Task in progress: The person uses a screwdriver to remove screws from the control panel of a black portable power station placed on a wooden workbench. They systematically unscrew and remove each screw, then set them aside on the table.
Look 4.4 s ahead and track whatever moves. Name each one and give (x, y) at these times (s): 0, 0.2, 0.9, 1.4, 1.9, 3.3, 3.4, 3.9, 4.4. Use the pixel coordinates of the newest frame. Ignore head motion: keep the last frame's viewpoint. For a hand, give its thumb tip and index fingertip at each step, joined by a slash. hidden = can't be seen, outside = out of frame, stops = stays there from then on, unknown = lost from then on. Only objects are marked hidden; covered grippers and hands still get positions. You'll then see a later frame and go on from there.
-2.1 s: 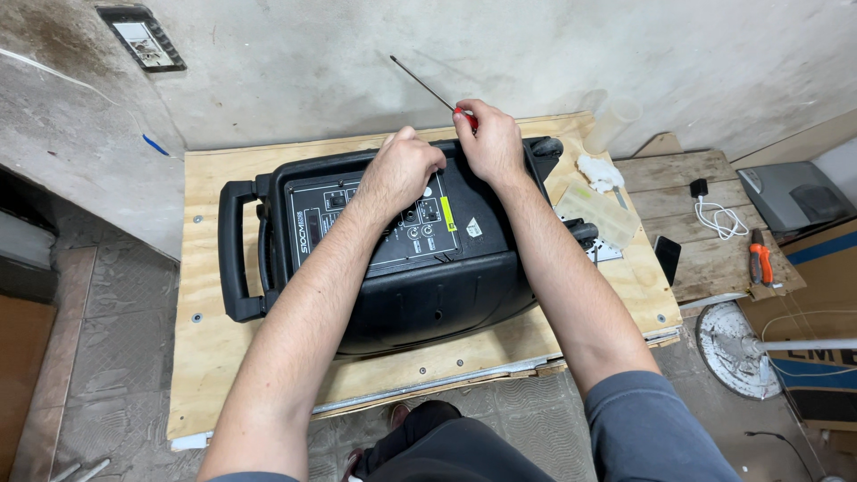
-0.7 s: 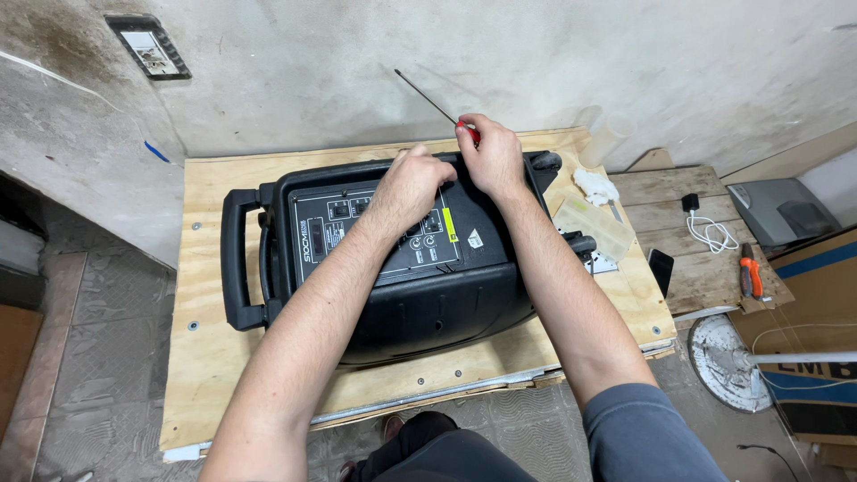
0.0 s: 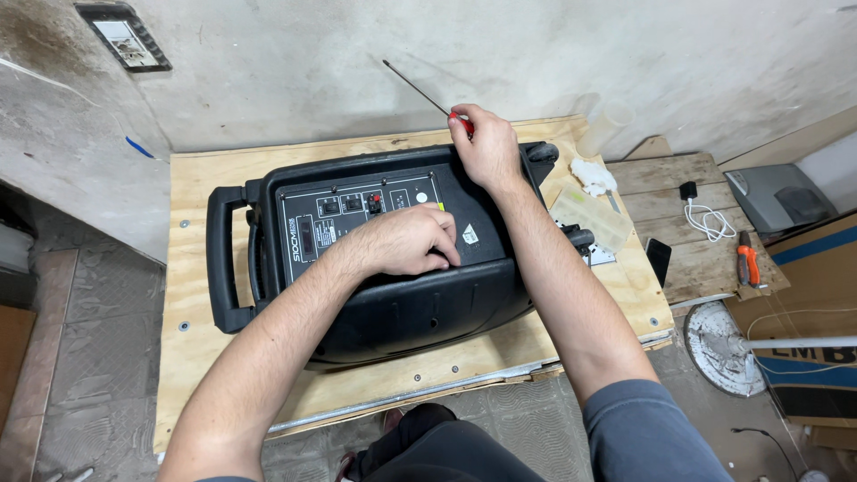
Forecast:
left hand: (447, 266)/(457, 266) (445, 265)/(453, 267) (444, 260)/(447, 258) (459, 249)/(461, 250) (456, 254)/(461, 254) (455, 256)/(469, 254) (452, 258)/(471, 249) (456, 261)/(469, 255) (456, 259)/(469, 258)

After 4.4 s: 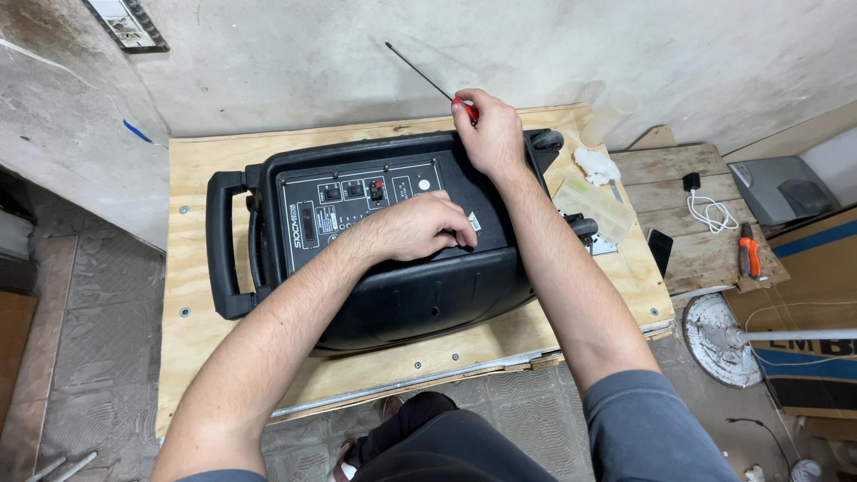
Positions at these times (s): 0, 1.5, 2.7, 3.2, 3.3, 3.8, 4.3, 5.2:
left hand: (458, 246)/(472, 246) (408, 252)/(417, 253) (414, 257)/(420, 248) (410, 252)/(423, 249) (407, 250)/(426, 247) (409, 259)/(424, 244) (410, 256)/(418, 251) (408, 240)/(411, 231)

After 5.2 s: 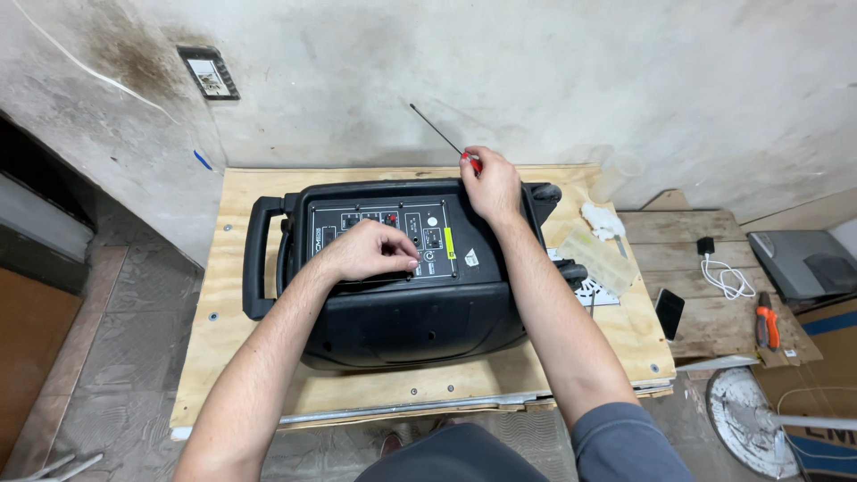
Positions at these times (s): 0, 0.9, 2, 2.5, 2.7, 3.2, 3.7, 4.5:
red-handled screwdriver: (461, 153) (473, 140) (451, 117) (448, 122) (446, 125) (450, 131) (447, 136) (449, 144)
left hand: (415, 267)/(419, 260) (410, 187)/(415, 175) (447, 173)/(450, 162) (446, 177)/(445, 171) (446, 178)/(445, 172) (446, 182)/(450, 175) stops
right hand: (464, 160)/(466, 149) (490, 115)/(506, 92) (442, 81)/(447, 42) (443, 91)/(440, 66) (436, 97)/(443, 84) (441, 104)/(433, 79) (435, 110)/(449, 80) (430, 118)/(431, 88)

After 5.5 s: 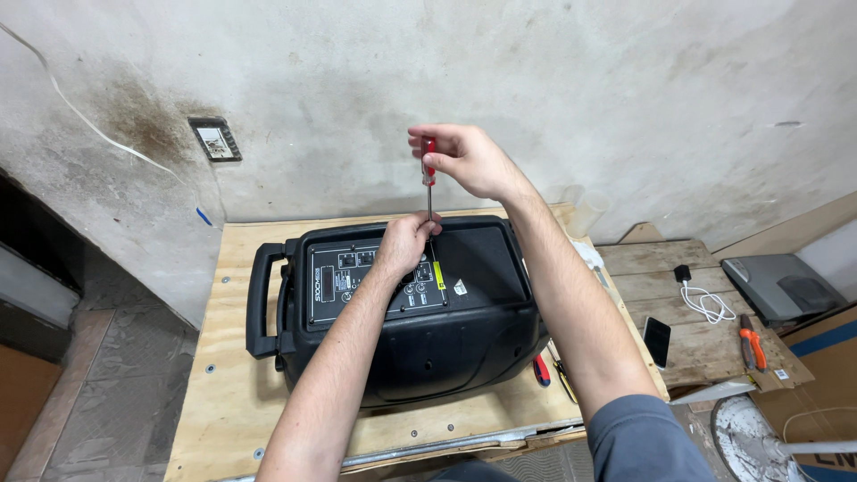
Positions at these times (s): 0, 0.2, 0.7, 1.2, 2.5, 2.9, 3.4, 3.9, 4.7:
right hand: (417, 160)/(407, 131) (422, 163)/(433, 140) (418, 163)/(414, 135) (421, 166)/(418, 145) (425, 166)/(434, 152) (417, 174)/(430, 155) (416, 168)/(428, 153) (420, 163)/(432, 146) (425, 168)/(433, 156)

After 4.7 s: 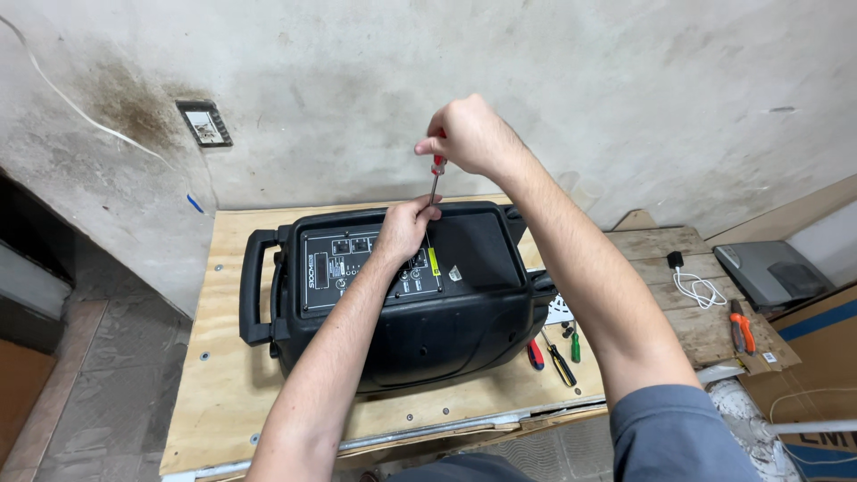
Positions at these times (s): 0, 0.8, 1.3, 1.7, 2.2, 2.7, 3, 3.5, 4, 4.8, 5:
red-handled screwdriver: (438, 171) (429, 167) (428, 172) (422, 169) (427, 173) (423, 175) (414, 178) (421, 179) (425, 178) (449, 216) (446, 222)
left hand: (432, 210)/(443, 199) (428, 211)/(438, 200) (426, 214)/(438, 207) (426, 214)/(436, 207) (426, 216)/(435, 212) (406, 222)/(394, 207) (408, 216)/(394, 212) (403, 212)/(396, 215) (403, 214)/(393, 213) (451, 239)/(457, 233) (449, 255)/(451, 241)
right hand: (419, 153)/(427, 141) (421, 139)/(428, 127) (407, 144)/(410, 131) (407, 145)/(412, 126) (391, 135)/(397, 142) (398, 135)/(423, 149) (383, 138)/(406, 153) (398, 134)/(416, 151) (407, 130)/(419, 154) (432, 155)/(455, 177) (428, 167)/(450, 186)

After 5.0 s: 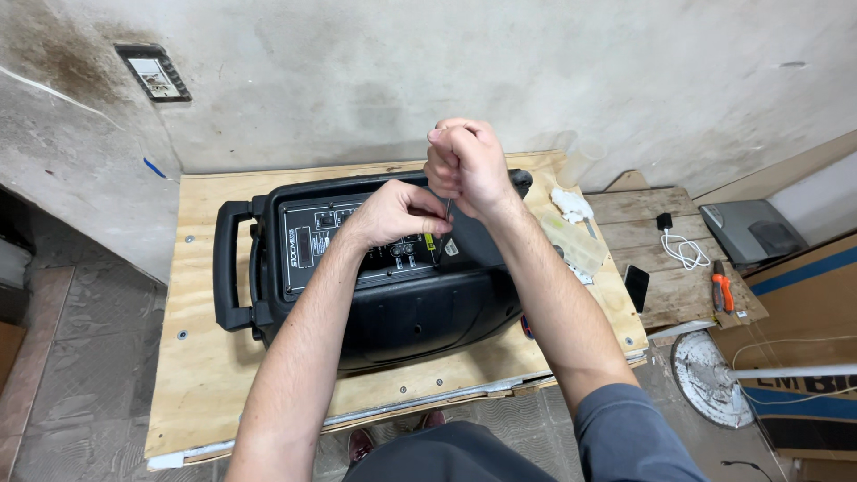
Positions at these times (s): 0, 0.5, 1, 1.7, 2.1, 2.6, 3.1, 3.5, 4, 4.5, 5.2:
left hand: (450, 232)/(451, 216) (447, 235)/(449, 220) (449, 240)/(453, 226) (451, 244)/(454, 232) (452, 248)/(456, 237) (452, 248)/(459, 240) (450, 244)/(458, 238) (449, 248)/(457, 241) (449, 249)/(459, 244) (447, 254)/(457, 248) (445, 257)/(458, 251)
right hand: (430, 135)/(456, 158) (429, 148)/(455, 168) (455, 159)/(435, 160) (440, 192)/(431, 159) (448, 199)/(429, 167) (447, 205)/(425, 159) (436, 198)/(438, 153) (441, 193)/(428, 146) (438, 191)/(442, 159) (443, 194)/(428, 159) (447, 204)/(433, 170)

